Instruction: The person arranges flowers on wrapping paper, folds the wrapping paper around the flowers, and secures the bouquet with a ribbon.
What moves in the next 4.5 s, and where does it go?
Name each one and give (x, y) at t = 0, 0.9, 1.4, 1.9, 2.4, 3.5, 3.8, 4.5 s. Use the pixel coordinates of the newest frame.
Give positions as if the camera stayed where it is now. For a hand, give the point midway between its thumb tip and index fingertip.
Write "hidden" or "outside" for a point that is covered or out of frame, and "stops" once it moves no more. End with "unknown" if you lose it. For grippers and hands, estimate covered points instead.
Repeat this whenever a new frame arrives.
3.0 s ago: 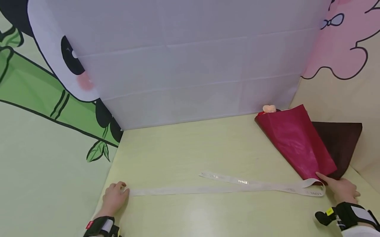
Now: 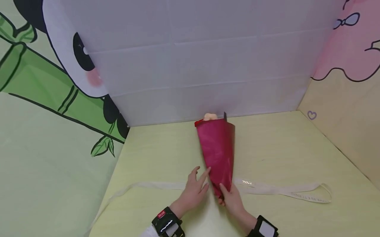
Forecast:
bouquet in red wrapping paper: (217, 152) (211, 156) stops
cream ribbon: (239, 188) (239, 188) (237, 180) (237, 174) hidden (233, 171) (226, 171) (219, 173)
left hand: (201, 175) (210, 187) (215, 186) (215, 186) unknown
right hand: (215, 183) (214, 198) (249, 178) (266, 166) unknown

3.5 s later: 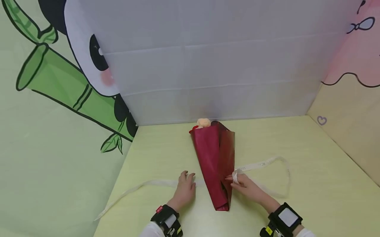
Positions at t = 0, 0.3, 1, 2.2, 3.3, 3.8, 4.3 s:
cream ribbon: (236, 178) (228, 177) (221, 179) (223, 178) (223, 177) (210, 171) (219, 167)
right hand: (223, 182) (218, 183) (209, 188) (215, 187) (215, 187) (210, 173) (211, 174)

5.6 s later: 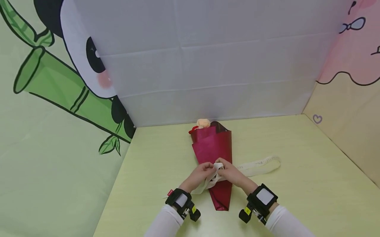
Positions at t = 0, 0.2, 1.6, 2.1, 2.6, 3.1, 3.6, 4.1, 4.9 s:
bouquet in red wrapping paper: (214, 158) (214, 158) (214, 158) (214, 158) (218, 169) (211, 165) (212, 165) (207, 167) (205, 168)
cream ribbon: (216, 172) (216, 172) (242, 192) (262, 192) (266, 193) (258, 186) (257, 186) (251, 191) (249, 193)
left hand: (210, 170) (212, 172) (160, 176) (159, 174) (170, 163) (187, 159) (195, 162) (193, 174) (199, 164)
right hand: (210, 169) (209, 169) (291, 177) unknown

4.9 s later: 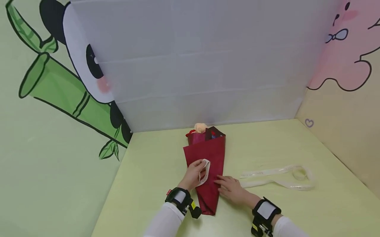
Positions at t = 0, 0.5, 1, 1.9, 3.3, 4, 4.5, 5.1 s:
cream ribbon: (249, 184) (242, 186) (224, 172) (211, 170) (205, 163) (210, 164) (211, 165) (211, 167)
left hand: (201, 161) (202, 162) (205, 161) (205, 162) (200, 169) (200, 176) (198, 165) (194, 171)

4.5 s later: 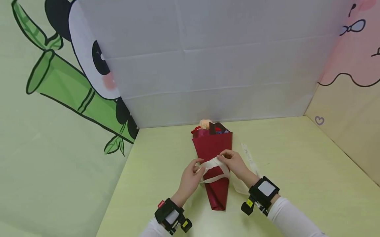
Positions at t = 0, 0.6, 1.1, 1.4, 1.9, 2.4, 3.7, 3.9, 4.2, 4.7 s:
bouquet in red wrapping paper: (214, 160) (214, 160) (214, 160) (214, 160) (214, 160) (214, 160) (224, 152) (225, 152) (222, 156) (216, 157)
cream ribbon: (214, 165) (214, 166) (215, 166) (215, 168) (213, 172) (220, 170) (228, 171) (230, 173) (227, 178) (224, 181)
left hand: (200, 164) (197, 170) (193, 174) (186, 175) (178, 178) (169, 171) unknown
right hand: (211, 158) (213, 161) (222, 151) (229, 154) (244, 155) (252, 152) (274, 159) (276, 161) (277, 168) (282, 172)

